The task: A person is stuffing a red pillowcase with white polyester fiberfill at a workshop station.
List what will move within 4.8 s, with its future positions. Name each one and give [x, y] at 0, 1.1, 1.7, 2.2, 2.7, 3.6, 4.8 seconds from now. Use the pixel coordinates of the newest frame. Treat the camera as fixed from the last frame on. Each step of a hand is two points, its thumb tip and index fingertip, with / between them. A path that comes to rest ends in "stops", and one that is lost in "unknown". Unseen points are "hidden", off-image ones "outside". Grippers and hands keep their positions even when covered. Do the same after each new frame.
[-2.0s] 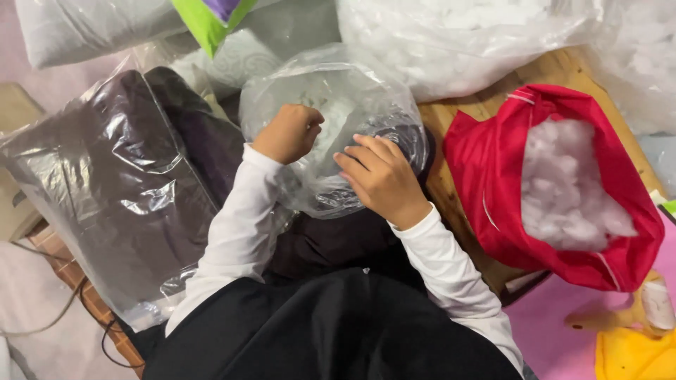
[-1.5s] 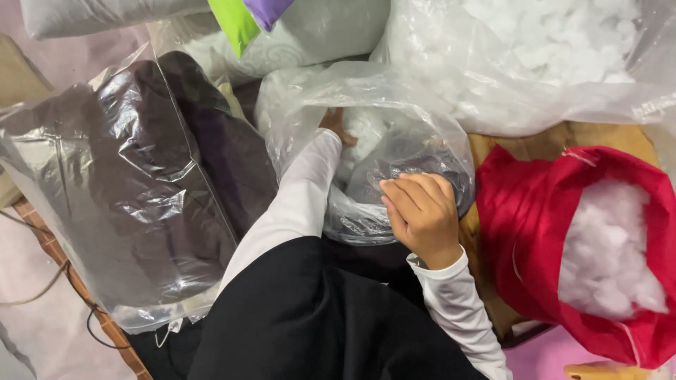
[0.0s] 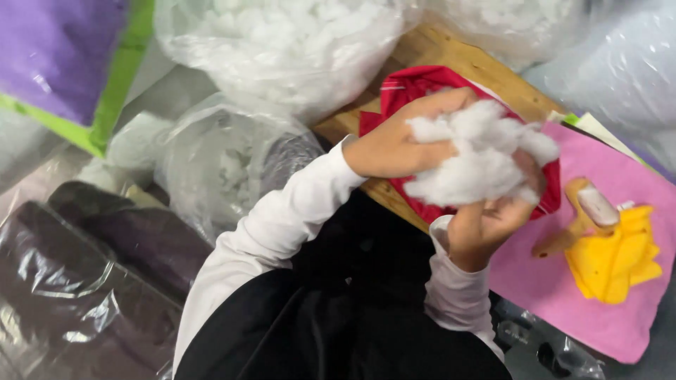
handful of white fiberfill: [477, 153] [446, 82] [464, 106] [430, 80] [470, 97] [452, 77] [489, 108]
left hand: [465, 152]/[483, 128] [472, 129]/[487, 118] [406, 123]/[419, 113] [398, 124]/[410, 114] [404, 115]/[415, 104] [442, 50]/[493, 53] [488, 122]/[509, 89]
right hand: [480, 168]/[525, 152] [542, 166]/[557, 147] [489, 141]/[503, 132] [499, 161]/[491, 164] [487, 133]/[488, 126] [521, 177]/[523, 163] [524, 159]/[520, 158]

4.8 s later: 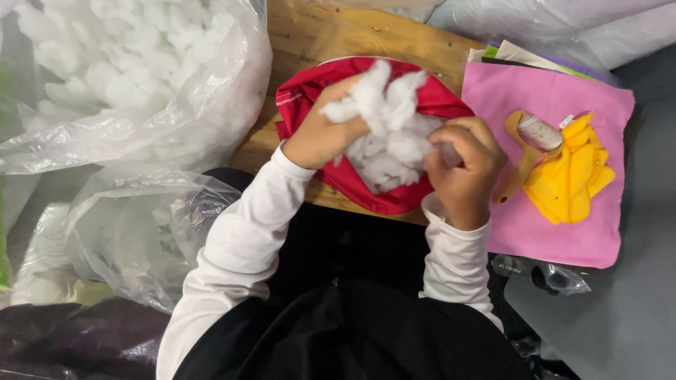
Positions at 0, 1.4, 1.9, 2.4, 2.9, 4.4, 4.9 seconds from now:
handful of white fiberfill: [380, 103] [314, 92] [332, 98] [399, 114] [404, 120] hidden hidden
left hand: [384, 120]/[392, 78] [346, 101]/[333, 89] [361, 103]/[377, 71] [357, 102]/[379, 71] [371, 110]/[388, 103] [374, 153]/[378, 127] [374, 166]/[373, 151]
right hand: [434, 144]/[431, 142] [444, 124]/[436, 105] [394, 132]/[408, 101] [463, 134]/[467, 132] [455, 131]/[453, 136] [391, 155]/[395, 138] [393, 148]/[393, 143]

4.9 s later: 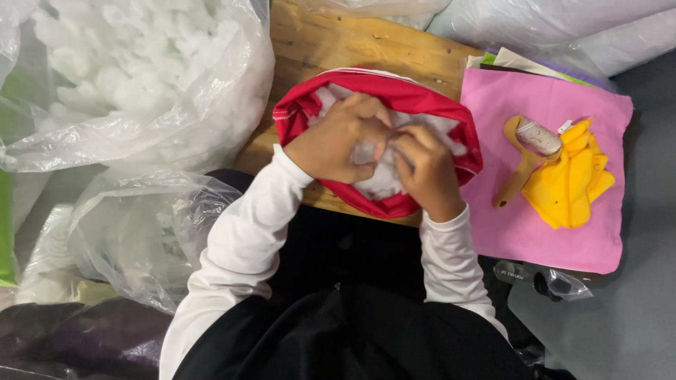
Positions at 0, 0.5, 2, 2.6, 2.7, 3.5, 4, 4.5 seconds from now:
red pillowcase: [378, 142] [378, 142] [373, 133] [377, 130] [377, 130] [382, 130] [390, 114] [415, 120]
left hand: [373, 164]/[371, 150] [364, 151]/[354, 139] [369, 91]/[358, 88] [371, 153]/[382, 134] [372, 153]/[374, 116] [317, 95]/[301, 81] [312, 78]/[309, 58] [303, 63]/[320, 33]
right hand: [392, 147]/[392, 142] [385, 167]/[389, 146] [400, 158]/[399, 139] [403, 154]/[407, 131] [398, 185]/[395, 147] [491, 148]/[486, 130] [498, 141]/[481, 126] [539, 146]/[539, 131]

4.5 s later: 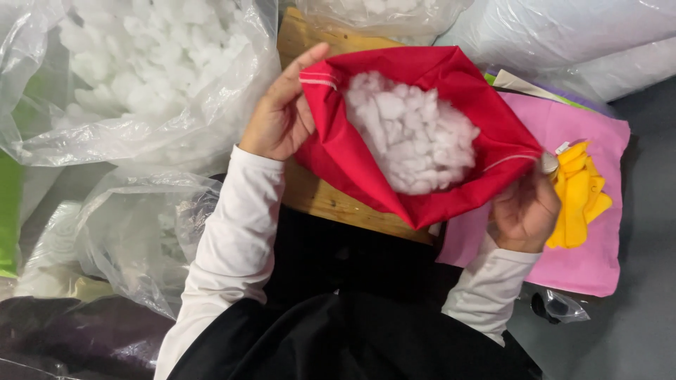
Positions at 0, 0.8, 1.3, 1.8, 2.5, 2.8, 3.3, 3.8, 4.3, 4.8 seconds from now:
red pillowcase: [412, 137] [413, 153] [466, 62] [386, 121] [377, 125] [376, 122] [394, 126] [392, 146] [386, 155] [387, 158]
left hand: [308, 79]/[325, 53] [236, 79]/[254, 66] unknown
right hand: [532, 167]/[533, 153] [599, 181]/[619, 165] outside [449, 213]/[465, 199] [435, 217]/[433, 201] [440, 218]/[432, 211] [509, 200]/[504, 194] [513, 214]/[510, 202] [392, 128]/[404, 99] [442, 107]/[456, 107]

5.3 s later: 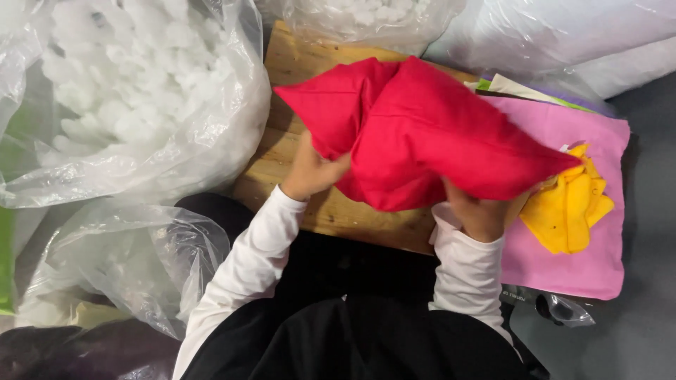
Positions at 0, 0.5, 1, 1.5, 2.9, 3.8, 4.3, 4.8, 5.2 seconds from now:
red pillowcase: [407, 135] [402, 148] [428, 127] [396, 129] [378, 134] [384, 132] [382, 141] [420, 141] [385, 143]
left hand: [353, 154]/[342, 132] [361, 180]/[341, 127] [356, 129]/[290, 63] [388, 154]/[391, 120] [365, 134]/[357, 100] [370, 129]/[361, 91] [345, 98]/[319, 97] [323, 139]/[343, 130] [375, 143]/[382, 111]
right hand: [453, 172]/[495, 152] [477, 163]/[525, 149] [517, 116]/[600, 106] [402, 130]/[428, 97] [375, 123]/[385, 97] [398, 142]/[414, 114] [439, 101]/[458, 91] [517, 181]/[509, 156] [499, 163]/[504, 136]

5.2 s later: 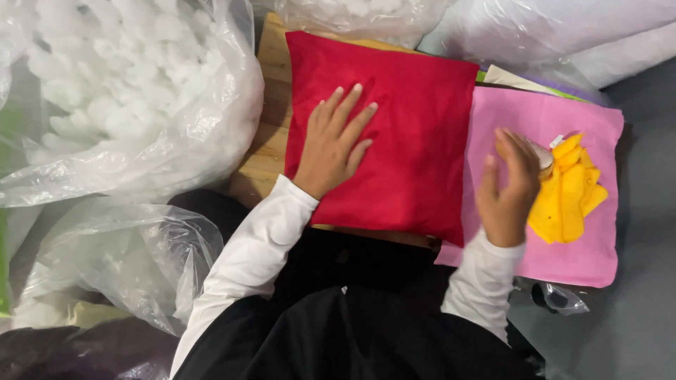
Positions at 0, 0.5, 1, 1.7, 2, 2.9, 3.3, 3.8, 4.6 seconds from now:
red pillowcase: [380, 137] [379, 133] [382, 133] [382, 139] [382, 137] [418, 113] [494, 96] [456, 126] [475, 116]
left hand: [370, 138]/[377, 105] [369, 158]/[359, 110] [371, 149]/[351, 102] [355, 141]/[336, 106] [390, 197]/[392, 156] [360, 162]/[386, 128] [292, 102]/[312, 94] [373, 87]/[369, 71] [319, 148]/[329, 138]
right hand: [493, 157]/[499, 131] [359, 126]/[359, 98] [420, 109]/[433, 88] [430, 180]/[447, 157] [394, 194]/[399, 168] [534, 148]/[545, 138] unknown

